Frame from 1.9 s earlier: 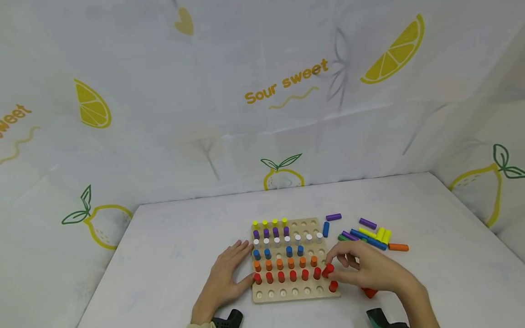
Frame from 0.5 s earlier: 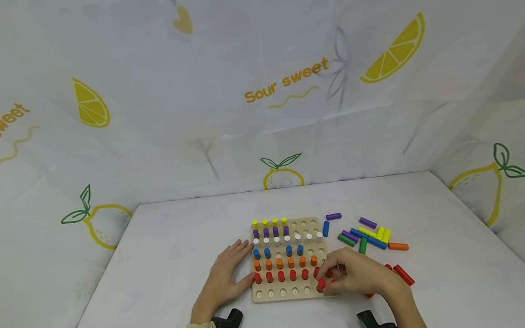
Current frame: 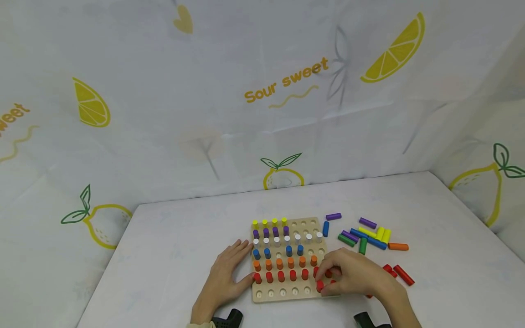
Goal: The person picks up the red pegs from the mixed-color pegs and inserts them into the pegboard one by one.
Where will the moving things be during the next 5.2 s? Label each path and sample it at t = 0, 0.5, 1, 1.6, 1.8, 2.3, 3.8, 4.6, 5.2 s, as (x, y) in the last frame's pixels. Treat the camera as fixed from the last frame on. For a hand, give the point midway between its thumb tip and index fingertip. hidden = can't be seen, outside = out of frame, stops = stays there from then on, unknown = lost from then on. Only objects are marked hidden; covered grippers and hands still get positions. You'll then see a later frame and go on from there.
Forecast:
red wooden peg: (404, 274) (404, 274) (404, 274) (404, 274) (404, 274) (404, 274) (399, 264) (389, 252) (367, 252)
right hand: (325, 292) (325, 291) (328, 285) (362, 267) (372, 263) (399, 266) (398, 268) (392, 256) (371, 258)

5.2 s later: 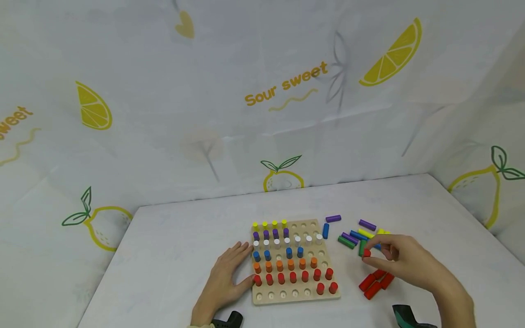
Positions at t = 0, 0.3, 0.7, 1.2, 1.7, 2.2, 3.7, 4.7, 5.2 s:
red wooden peg: (367, 253) (351, 259) (331, 268) (315, 275) (307, 287) stops
right hand: (371, 260) (356, 263) (338, 272) (318, 281) (311, 291) (311, 294) (325, 284) (363, 280) (365, 283)

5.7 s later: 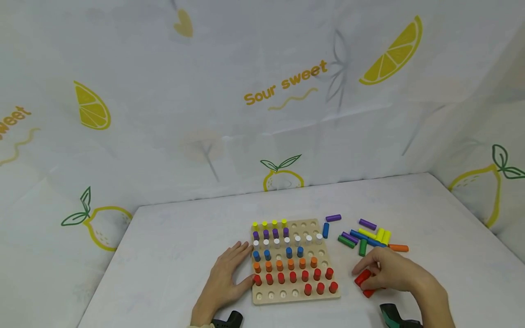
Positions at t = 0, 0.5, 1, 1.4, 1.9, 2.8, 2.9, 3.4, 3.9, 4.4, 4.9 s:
red wooden peg: (363, 277) (360, 276) (359, 274) (350, 268) (342, 263) (309, 270) (304, 275) (294, 288) stops
right hand: (363, 282) (360, 284) (359, 279) (356, 273) (347, 268) (313, 275) (308, 278) (297, 291) (298, 295) stops

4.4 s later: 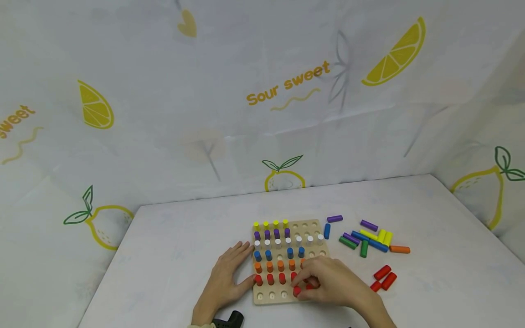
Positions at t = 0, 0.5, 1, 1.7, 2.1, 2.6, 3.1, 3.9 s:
red wooden peg: (382, 272) (382, 272) (382, 272) (382, 272) (382, 272) (381, 268) (380, 268) (375, 264)
right hand: (300, 297) (300, 296) (312, 289) (369, 274) (381, 274) (378, 272) (378, 272) (375, 269)

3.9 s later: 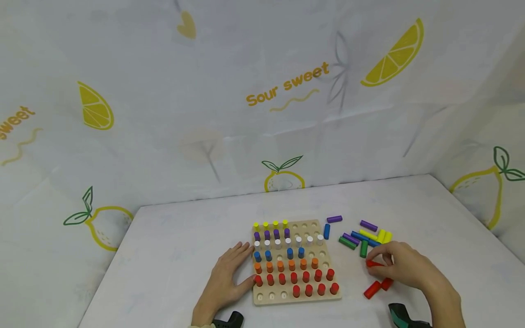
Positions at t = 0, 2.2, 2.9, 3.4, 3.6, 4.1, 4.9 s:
red wooden peg: (374, 264) (302, 275) (284, 292) stops
right hand: (374, 269) (304, 279) (285, 296) (286, 297) (287, 298) (286, 298) (305, 287)

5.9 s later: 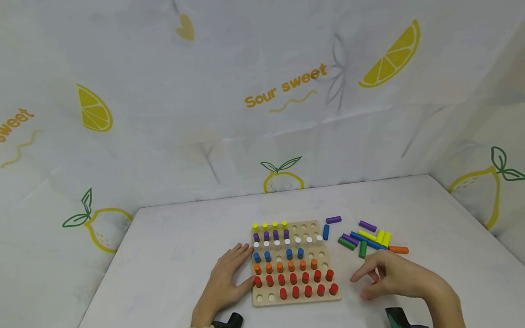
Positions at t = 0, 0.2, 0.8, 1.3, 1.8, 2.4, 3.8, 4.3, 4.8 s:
red wooden peg: (370, 291) (370, 291) (371, 290) (368, 287) (363, 282) (348, 267) (289, 272) (271, 288) (270, 290)
right hand: (364, 290) (370, 293) (371, 294) (369, 293) (364, 284) (353, 271) (292, 278) (275, 291) (273, 295)

